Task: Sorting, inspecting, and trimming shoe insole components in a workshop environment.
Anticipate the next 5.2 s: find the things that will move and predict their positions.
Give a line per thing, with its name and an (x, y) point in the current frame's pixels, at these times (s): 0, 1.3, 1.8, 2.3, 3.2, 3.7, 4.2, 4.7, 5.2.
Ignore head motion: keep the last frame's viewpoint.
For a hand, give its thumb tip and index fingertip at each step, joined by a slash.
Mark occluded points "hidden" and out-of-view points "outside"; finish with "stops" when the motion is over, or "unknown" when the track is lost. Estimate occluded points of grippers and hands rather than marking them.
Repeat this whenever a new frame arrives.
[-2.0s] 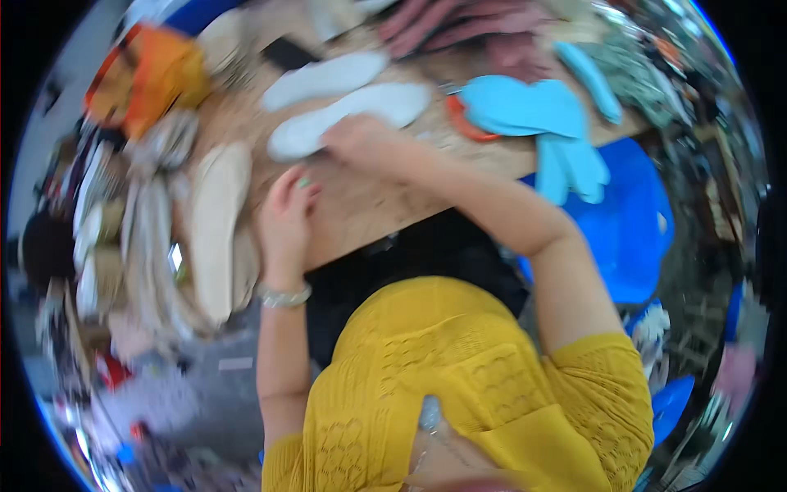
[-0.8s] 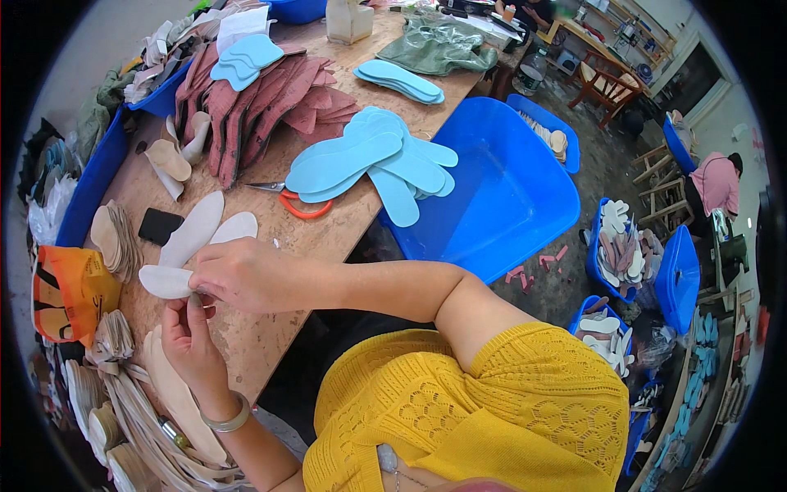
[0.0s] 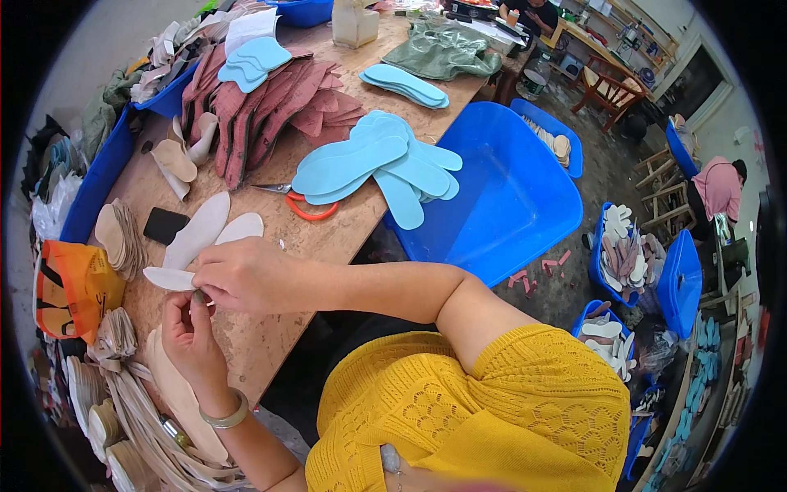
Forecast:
beige and white insole cover: (203, 261) (231, 199) (283, 157) (333, 101) (271, 305) (270, 316) stops
curled white insole cover: hidden (220, 225) (214, 229) (225, 248) (204, 269) stops
blue foam pad with printed back: (349, 161) (349, 161) (349, 161) (349, 161) (336, 168) (355, 82) (245, 270) (252, 290) (258, 313)
left hand: (195, 298)/(197, 291) (267, 248)/(193, 216) (160, 259)/(168, 243) (162, 271)/(169, 254) (330, 344)/(296, 317) (323, 349)/(302, 316) (313, 366)/(295, 333) (294, 373)/(272, 353) (298, 379)/(277, 358)
right hand: (212, 294)/(208, 287) (206, 172)/(214, 171) (310, 118)/(296, 114) (343, 108)/(342, 86) (344, 179)/(328, 162) (346, 70)/(348, 52) (281, 243)/(272, 232) (280, 257)/(282, 212) (296, 274)/(295, 222)

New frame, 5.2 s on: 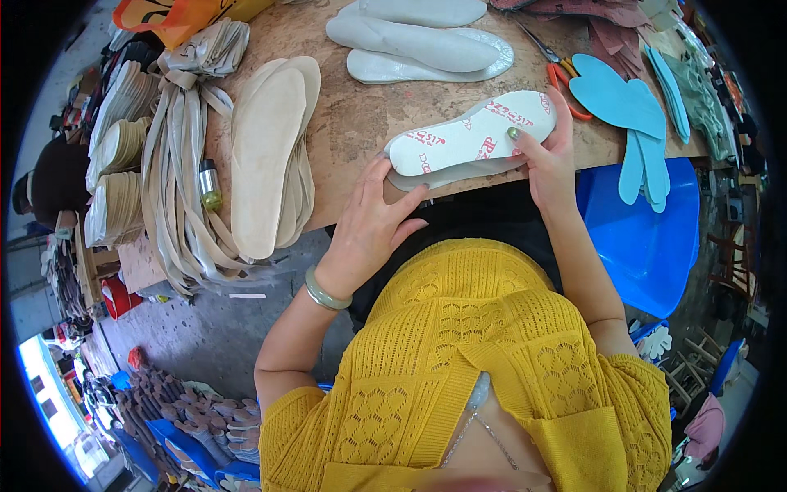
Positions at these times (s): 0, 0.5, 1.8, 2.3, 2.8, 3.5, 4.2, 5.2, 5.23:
beige and white insole cover: (461, 173) (461, 173) (467, 168) (466, 146) (474, 148) (495, 140) (296, 145) (267, 161) (267, 161)
curled white insole cover: (412, 43) (412, 43) (412, 43) (412, 43) (412, 43) (412, 43) (412, 43) outside outside
beige and white insole cover: (424, 69) (424, 69) (424, 69) (424, 69) (424, 69) (424, 69) (424, 69) (424, 69) (452, 45)
blue foam pad with printed back: (471, 134) (472, 137) (488, 155) hidden hidden hidden (296, 147) hidden hidden
left hand: (418, 224)/(423, 189) (421, 222)/(421, 184) (437, 195)/(451, 159) (429, 123)/(416, 123) (416, 103)/(435, 117) (433, 119)/(454, 122) (250, 132)/(261, 137) (405, 91)/(400, 71) (393, 85)/(385, 63)
right hand: (517, 132)/(546, 92) (511, 136)/(543, 93) (554, 124)/(569, 99) (491, 123)/(479, 127) (521, 101)/(499, 101) (504, 143)/(476, 161) (487, 105)/(467, 103) outside outside

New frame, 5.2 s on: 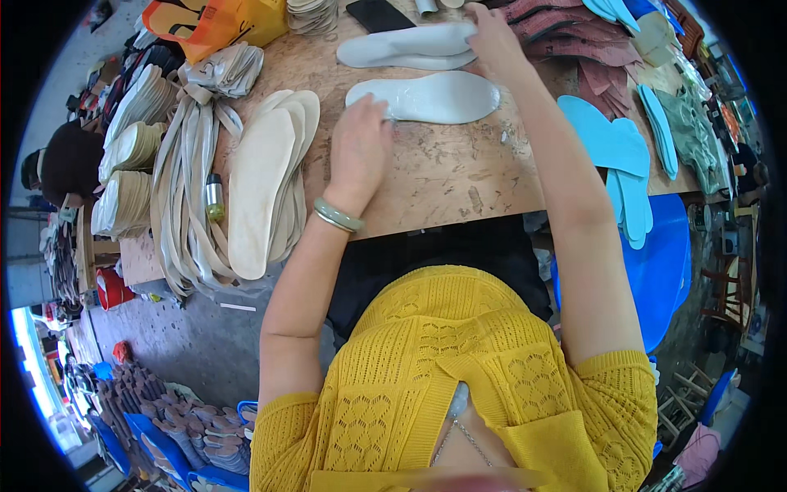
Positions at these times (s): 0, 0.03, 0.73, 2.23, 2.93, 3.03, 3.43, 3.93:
beige and white insole cover: (424, 98) (424, 99) (437, 93) (460, 169) (494, 140) (478, 85) (428, 5) (440, 141)
clear plastic film: hidden hidden hidden hidden (502, 124) (513, 140) (539, 230) hidden
left hand: (396, 129)/(393, 110) (386, 123)/(381, 102) (370, 100)/(370, 86) (444, 90)/(451, 90) (488, 61)/(496, 56) (453, 23)/(460, 17) outside (372, 140)/(362, 103)
right hand: (460, 23)/(457, 7) (468, 24)/(467, 7) (383, 101)/(381, 90) (465, 108)/(452, 105) (526, 131)/(509, 156) (533, 182)/(519, 203) (519, 264)/(525, 274) (590, 199)/(600, 190)

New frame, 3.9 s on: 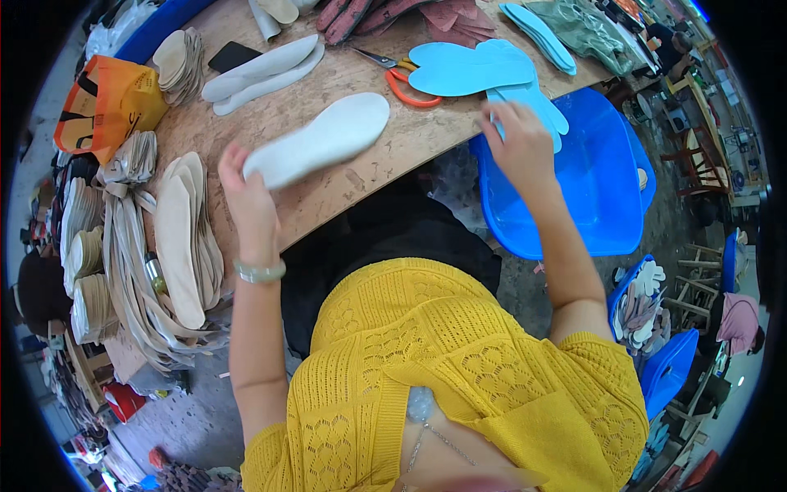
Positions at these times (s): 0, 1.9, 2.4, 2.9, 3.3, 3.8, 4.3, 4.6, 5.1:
beige and white insole cover: (317, 141) (316, 184) (316, 184) (316, 184) (316, 184) (316, 184) (316, 184) (316, 184) (318, 143)
blue foam pad with printed back: (472, 71) (335, 159) (325, 172) (325, 162) (331, 162) (327, 161) (326, 153) (314, 163) (334, 115)
left hand: (255, 167)/(237, 140) (285, 229)/(266, 218) (287, 245)/(269, 235) (327, 186)/(304, 151) (327, 188)/(311, 147) (321, 191)/(315, 160) (344, 178)/(336, 154) (349, 177)/(345, 167) (320, 136)/(324, 140)
right hand: (480, 127)/(487, 114) (369, 114)/(367, 95) (351, 125)/(350, 107) (345, 131)/(348, 110) (358, 136)/(371, 93) (352, 141)/(358, 106) (384, 119)/(382, 104) (392, 134)/(388, 125) (340, 136)/(350, 107)

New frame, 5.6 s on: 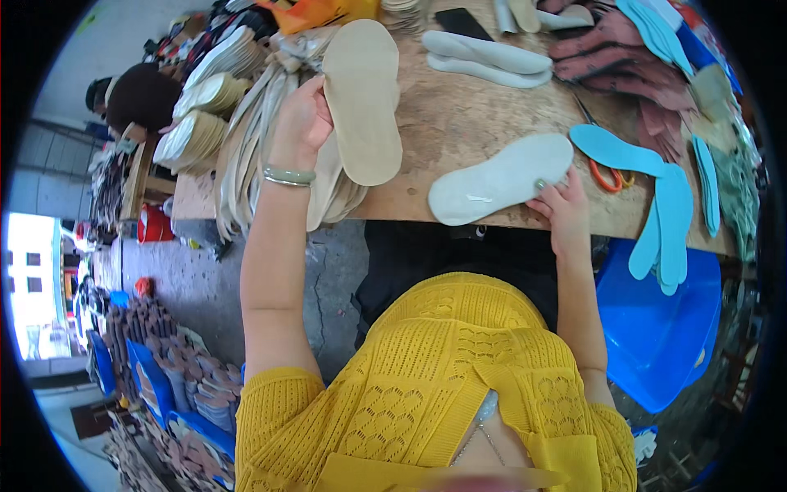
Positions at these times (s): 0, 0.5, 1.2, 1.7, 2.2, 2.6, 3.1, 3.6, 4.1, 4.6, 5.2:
beige and white insole cover: (363, 105) (347, 109) (322, 141) stops
blue foam pad with printed back: (616, 150) (613, 147) (574, 106) (501, 143) (501, 143) (501, 143) (501, 147) (555, 119) (551, 125) stops
left hand: (321, 76)/(341, 70) (356, 130)/(347, 97) (455, 211)/(459, 190) (458, 201)/(457, 195) (437, 202)/(439, 195) (454, 199)/(451, 191) (360, 243)/(366, 229) (452, 209)/(452, 191) (454, 219)/(437, 165) stops
right hand: (543, 181)/(552, 157) (595, 169)/(615, 140) (649, 142)/(661, 121) (551, 159)/(570, 136) (550, 159)/(571, 136) (552, 159)/(572, 135) (554, 161)/(571, 137) (603, 143)/(618, 127) (463, 199)/(445, 169) (477, 195)/(465, 172) (476, 212)/(467, 196)

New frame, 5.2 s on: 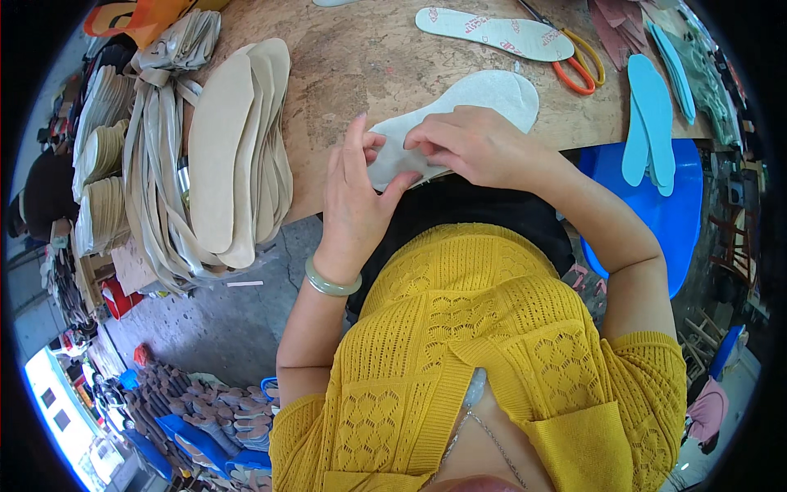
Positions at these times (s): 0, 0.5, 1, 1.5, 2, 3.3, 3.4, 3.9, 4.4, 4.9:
blue foam pad with printed back: (494, 33) (494, 33) (494, 33) (494, 33) (494, 33) (494, 33) (494, 33) (494, 33) (489, 29) (465, 91)
left hand: (411, 179)/(364, 116) (407, 177)/(364, 115) (445, 208)/(452, 185) (442, 209)/(448, 182) (437, 204)/(445, 182) (318, 265)/(321, 233) (388, 224)/(401, 191) (430, 188)/(436, 156) (432, 203)/(442, 157) (386, 184)/(355, 143)
right hand: (435, 160)/(419, 145) (445, 164)/(427, 147) (450, 167)/(419, 137) (439, 154)/(420, 137) (535, 153)/(523, 142) (446, 155)/(450, 147) (443, 155)/(449, 147) (599, 161)/(598, 161) (550, 56)/(544, 12) (557, 72)/(550, 50)

